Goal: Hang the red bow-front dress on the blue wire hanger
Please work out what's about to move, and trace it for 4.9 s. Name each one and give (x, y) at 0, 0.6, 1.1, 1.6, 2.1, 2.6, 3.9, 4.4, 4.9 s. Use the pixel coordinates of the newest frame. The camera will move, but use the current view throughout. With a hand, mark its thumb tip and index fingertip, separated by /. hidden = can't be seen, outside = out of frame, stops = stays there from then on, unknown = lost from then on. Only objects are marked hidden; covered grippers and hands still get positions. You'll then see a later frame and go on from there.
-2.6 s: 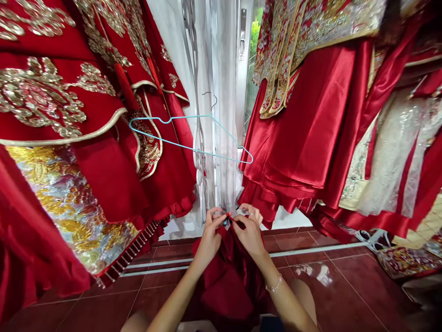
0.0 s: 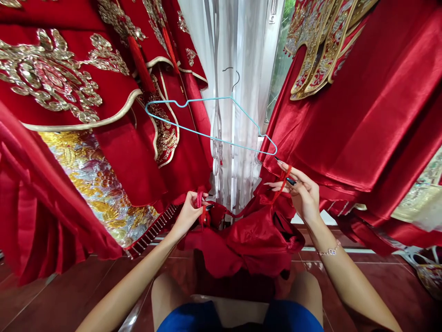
red bow-front dress: (238, 245) (239, 231) (236, 224) (230, 214) (230, 212) (230, 216) (232, 212) (237, 216) (237, 222)
blue wire hanger: (221, 124) (221, 124) (221, 124) (227, 123) (235, 125) stops
left hand: (212, 206)/(201, 198) (176, 164)/(174, 168) (165, 151)/(162, 155) (151, 133)/(151, 135) (160, 125)/(162, 124) unknown
right hand: (289, 181)/(282, 166) (299, 158)/(302, 141) (283, 144)/(281, 139) (275, 134)/(278, 126) (276, 130)/(279, 124) (281, 127)/(281, 123) (280, 128)/(281, 124) (279, 131)/(283, 112) (281, 186)/(276, 180)

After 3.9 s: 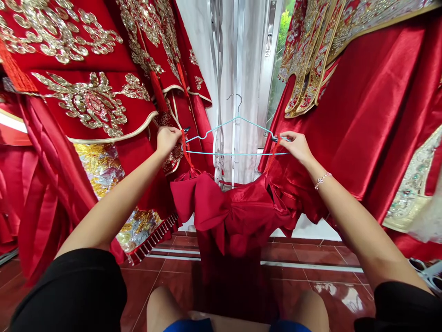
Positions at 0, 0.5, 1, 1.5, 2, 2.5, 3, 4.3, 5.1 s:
red bow-front dress: (231, 219) (236, 223) (235, 231) (232, 229) (232, 214) (237, 211) (237, 214) (240, 205) (239, 209)
left hand: (182, 133)/(184, 138) (194, 145)/(202, 138) (201, 201)/(194, 207) (179, 187)/(178, 186) (179, 146)/(170, 143) (202, 137)/(201, 131) (201, 147)/(200, 141) (222, 111)/(211, 119) (219, 122)/(221, 124)
right hand: (275, 142)/(277, 138) (275, 145)/(278, 128) (279, 196)/(274, 190) (286, 189)/(280, 187) (289, 159)/(298, 144) (275, 146)/(277, 139) (277, 150)/(281, 130) unknown

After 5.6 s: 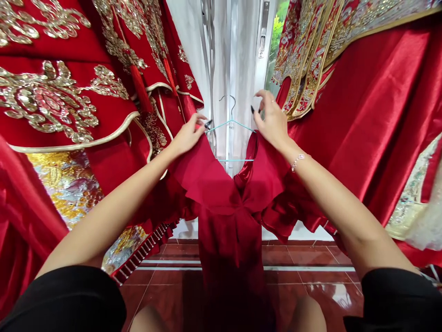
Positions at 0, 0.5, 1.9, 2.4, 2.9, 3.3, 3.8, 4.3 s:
left hand: (203, 126)/(205, 122) (203, 129)/(203, 135) (148, 248)/(160, 225) (188, 248)/(206, 222) unknown
right hand: (248, 110)/(250, 99) (254, 134)/(255, 139) (328, 180)/(332, 164) (298, 202)/(283, 186) (270, 149)/(259, 155) (276, 150)/(261, 153) (268, 152)/(260, 153) (267, 153)/(265, 155)

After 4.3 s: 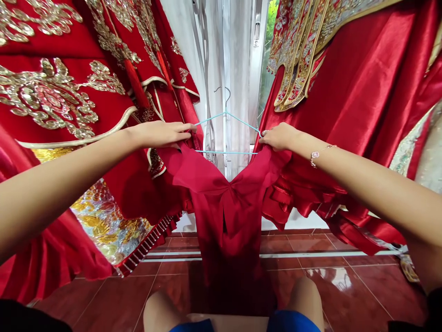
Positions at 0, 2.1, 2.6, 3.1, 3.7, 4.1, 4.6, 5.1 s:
red bow-front dress: (228, 207) (242, 272) (245, 275) (237, 274) (236, 276) (237, 264) (232, 250) (223, 223)
right hand: (263, 144)/(261, 147) (260, 279)/(253, 278) (265, 279)/(262, 281) (281, 256)/(273, 257) (279, 253)/(276, 248) (279, 220)/(284, 218) (279, 173)/(299, 154) (281, 149)/(304, 119)

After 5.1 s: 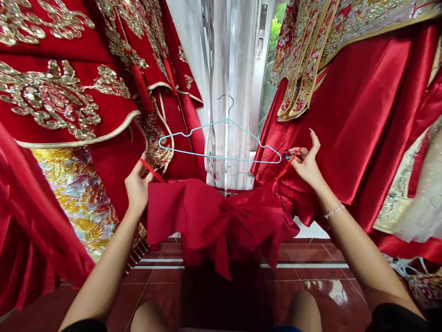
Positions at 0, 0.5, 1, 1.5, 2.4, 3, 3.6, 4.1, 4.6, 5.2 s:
red bow-front dress: (222, 232) (223, 222) (228, 222) (227, 228) (229, 234) (229, 235) (227, 219) (230, 214) (227, 217) (226, 219)
left hand: (162, 168)/(148, 153) (179, 145)/(179, 136) (191, 146)/(193, 144) (177, 183)/(183, 177) (185, 202)/(185, 201) (170, 196)/(165, 193) (180, 149)/(157, 140) (201, 137)/(197, 135) (191, 155)/(193, 141) (173, 171)/(171, 175)
right hand: (283, 159)/(307, 131) (273, 151)/(277, 124) (267, 149)/(257, 130) (282, 192)/(273, 194) (286, 210)/(281, 210) (285, 178)/(279, 177) (290, 156)/(296, 148) (269, 145)/(269, 125) (274, 168)/(271, 150) (284, 172)/(286, 179)

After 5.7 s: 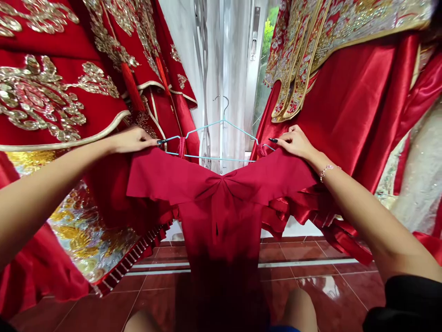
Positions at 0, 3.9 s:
right hand: (273, 139)/(282, 149) (242, 253)/(235, 246)

